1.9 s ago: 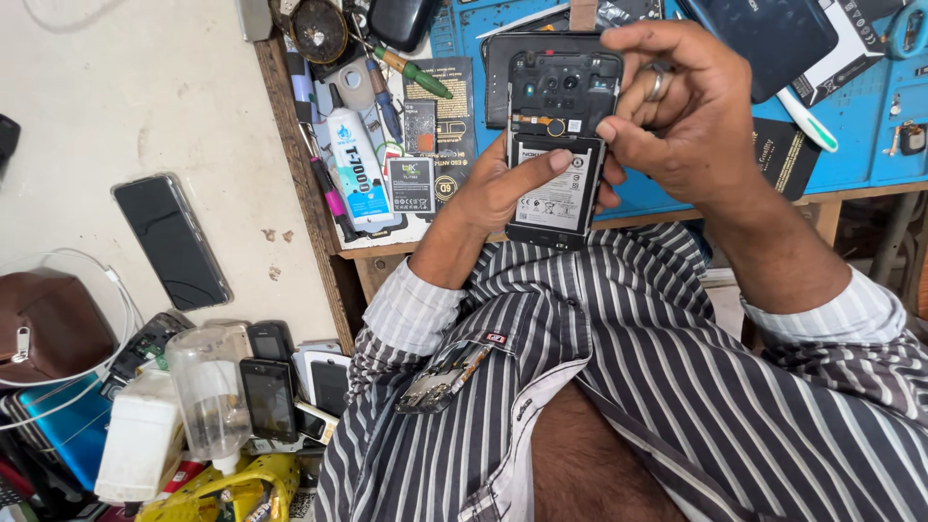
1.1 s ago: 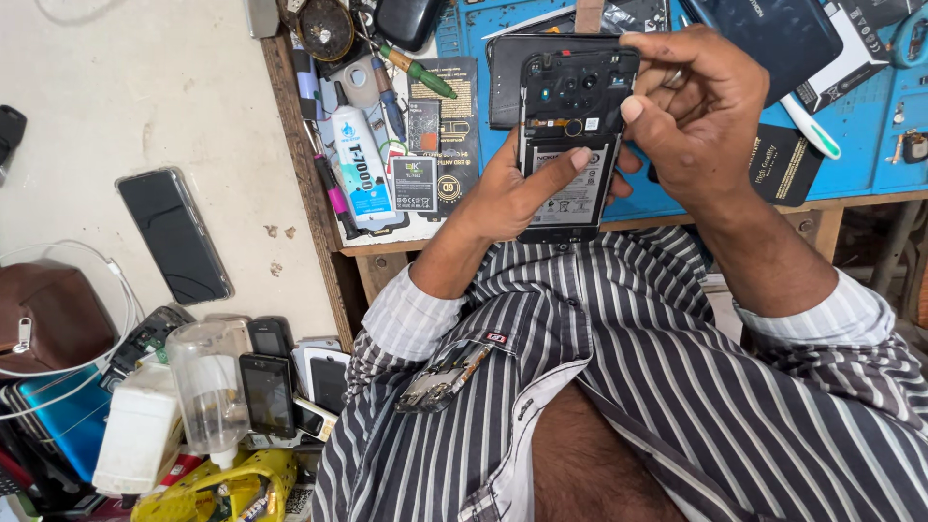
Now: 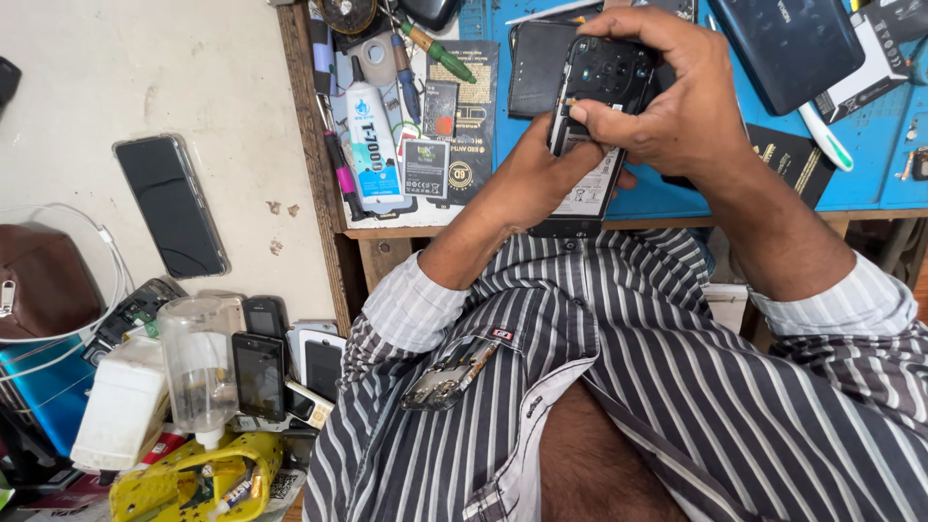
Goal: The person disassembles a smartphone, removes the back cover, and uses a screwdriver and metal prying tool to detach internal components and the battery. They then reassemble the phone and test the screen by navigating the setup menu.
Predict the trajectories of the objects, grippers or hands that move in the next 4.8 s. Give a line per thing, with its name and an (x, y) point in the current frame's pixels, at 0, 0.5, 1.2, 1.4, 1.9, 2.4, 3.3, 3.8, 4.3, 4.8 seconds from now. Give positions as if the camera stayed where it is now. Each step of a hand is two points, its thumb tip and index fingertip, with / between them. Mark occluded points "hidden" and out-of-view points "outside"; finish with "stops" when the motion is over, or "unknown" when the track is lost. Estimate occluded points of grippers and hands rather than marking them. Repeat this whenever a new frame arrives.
opened Nokia smartphone with exposed battery: (592, 138) (603, 136) (596, 134) (594, 136) (599, 134) (517, 121) (484, 123) (457, 123) (497, 126) (532, 148)
orange precision screwdriver: hidden hidden hidden hidden hidden (660, 149) (713, 144) (642, 147) (608, 167) (529, 130)
left hand: (606, 139)/(623, 123) (604, 147)/(642, 114) (604, 149)/(628, 118) (607, 150)/(628, 121) (611, 152)/(627, 124) (536, 138)/(555, 97) (424, 109)/(510, 86) (394, 126)/(490, 73) (428, 107)/(536, 77) (440, 120)/(572, 114)
right hand: (584, 109)/(596, 41) (619, 59)/(601, 15) (594, 99)/(595, 29) (589, 101)/(595, 31) (581, 107)/(600, 32) (637, 75)/(658, 53) (739, 156)/(716, 133) (637, 157)/(630, 137) (611, 167)/(625, 162) (526, 126)/(521, 115)

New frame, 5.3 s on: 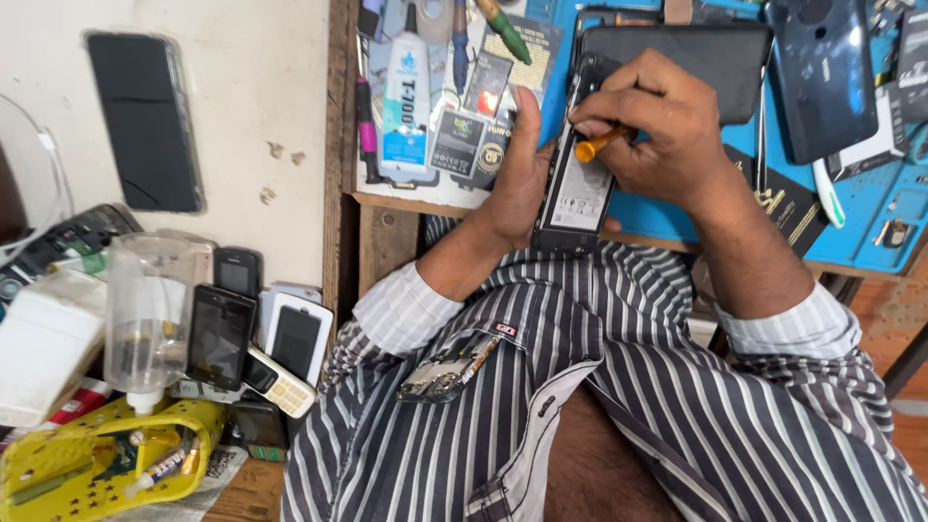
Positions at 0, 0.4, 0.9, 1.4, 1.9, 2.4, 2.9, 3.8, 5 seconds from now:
opened Nokia smartphone with exposed battery: (583, 155) (582, 149) (606, 133) (640, 114) (645, 112) (644, 111) (630, 103) (623, 109) (637, 103)
orange precision screwdriver: (602, 141) (598, 126) (669, 117) (911, 19) (784, 50) (739, 45) (732, 40) (740, 24) (749, 24)
left hand: (515, 109)/(621, 133) (505, 66)/(632, 104) (560, 48)/(661, 82) (595, 37)/(697, 73) (601, 34)/(691, 70) (604, 37)/(700, 65) (601, 1)/(694, 43) (601, 1)/(689, 37) outside/(692, 47)
right hand: (590, 124)/(586, 120) (604, 121)/(590, 93) (654, 116)/(637, 73) (802, 25)/(829, 6) (696, 83)/(860, 40) (667, 85)/(800, 30) (638, 67)/outside (634, 81)/outside (643, 67)/(785, 5)

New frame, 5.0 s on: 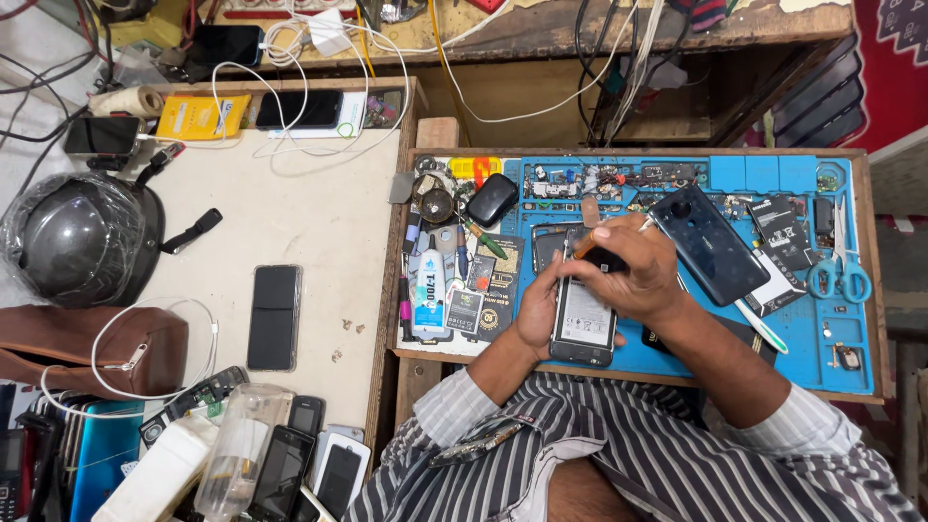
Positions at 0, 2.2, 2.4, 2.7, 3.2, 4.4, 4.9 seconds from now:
opened Nokia smartphone with exposed battery: (587, 302) (540, 304) (528, 300) (529, 307) (551, 312) (581, 331) (582, 332)
orange precision screwdriver: (584, 246) hidden hidden (650, 368) (631, 373) (629, 306) (627, 312)
left hand: (551, 250)/(608, 269) (502, 274)/(565, 271) (492, 277)/(553, 270) (495, 286)/(555, 278) (515, 285)/(578, 283) (578, 329)/(604, 314) (579, 331)/(606, 312)

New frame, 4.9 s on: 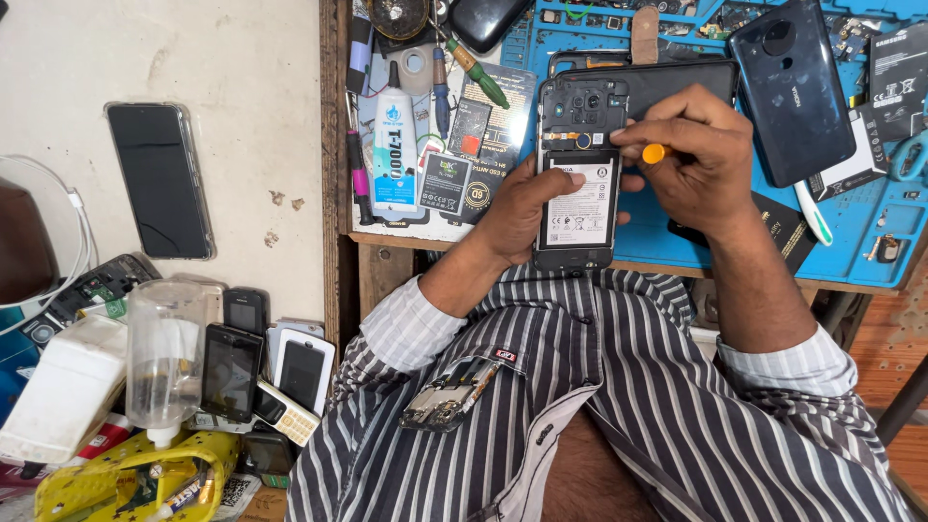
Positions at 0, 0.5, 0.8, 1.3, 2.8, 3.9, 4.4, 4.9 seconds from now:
opened Nokia smartphone with exposed battery: (580, 174) (571, 171) (572, 173) (571, 171) (573, 171) (563, 162) stops
orange precision screwdriver: (652, 152) (773, 126) (726, 163) (700, 156) (701, 149) (682, 137) (690, 134) (671, 139)
left hand: (577, 176)/(617, 144) (565, 177)/(613, 119) (568, 178)/(612, 120) (568, 177)/(612, 122) (570, 180)/(613, 123) (562, 174)/(605, 113) (566, 181)/(609, 116) (567, 176)/(606, 121)
right hand: (631, 133)/(622, 132) (731, 141)/(747, 106) (689, 166)/(830, 160) (667, 167)/(771, 161) (669, 162)/(770, 149) (613, 167)/(716, 134) (625, 171)/(727, 132) (617, 174)/(710, 139)

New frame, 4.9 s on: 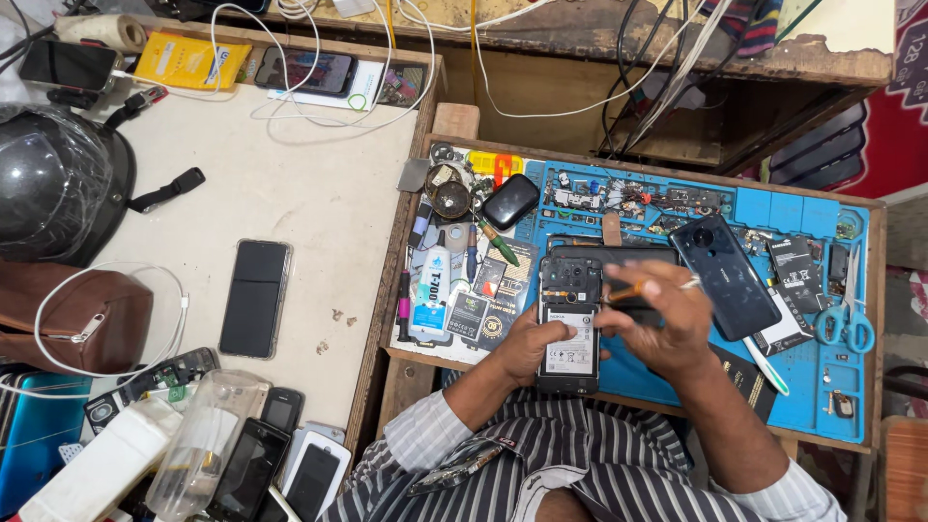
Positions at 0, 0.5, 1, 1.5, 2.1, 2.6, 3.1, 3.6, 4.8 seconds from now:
orange precision screwdriver: (625, 293) (627, 297) (678, 275) (640, 296) (653, 315) (652, 335) (648, 340) (625, 375) (602, 318)
left hand: (570, 330)/(596, 296) (574, 331)/(599, 296) (579, 310)/(590, 287) (582, 318)/(588, 299) (576, 313)/(587, 299) (569, 320)/(579, 295) (568, 316)/(579, 299) (552, 302)/(575, 296) (566, 311)/(585, 305)
right hand: (598, 318)/(642, 289) (599, 314)/(647, 292) (660, 283)/(743, 247) (610, 307)/(615, 283) (620, 319)/(627, 306) (631, 344)/(632, 325) (631, 350)/(630, 332) (625, 382)/(615, 364) (599, 319)/(592, 313)

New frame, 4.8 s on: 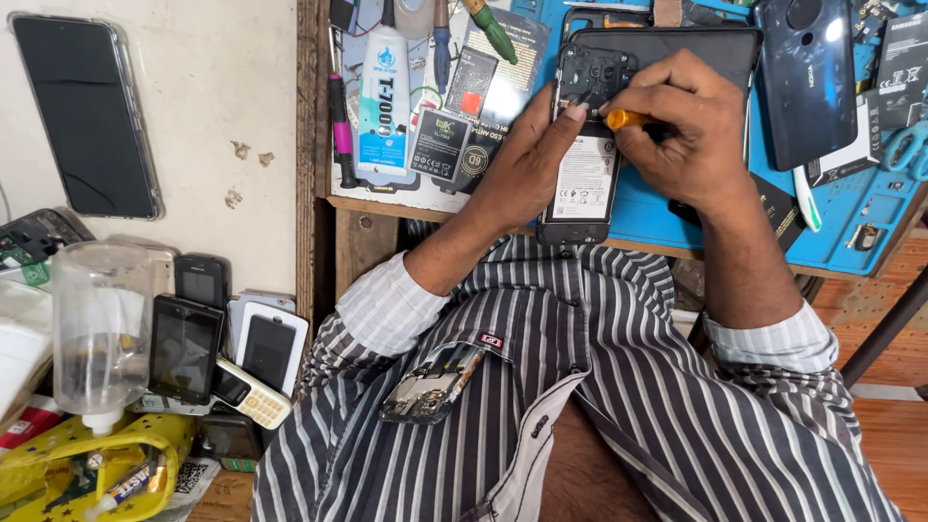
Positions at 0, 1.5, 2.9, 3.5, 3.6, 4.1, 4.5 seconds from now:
orange precision screwdriver: (626, 117) (648, 99) (707, 84) (656, 109) (652, 101) (676, 82) (698, 80)
left hand: (578, 108)/(602, 94) (577, 107)/(604, 86) (570, 103)/(595, 89) (570, 100)/(598, 83) (569, 99)/(596, 79) (578, 108)/(606, 87) (595, 106)/(621, 83)
right hand: (618, 117)/(614, 110) (615, 105)/(624, 107) (641, 99)/(649, 102) (607, 129)/(607, 104) (606, 124)/(607, 101) (619, 120)/(622, 102) (626, 116)/(631, 104)

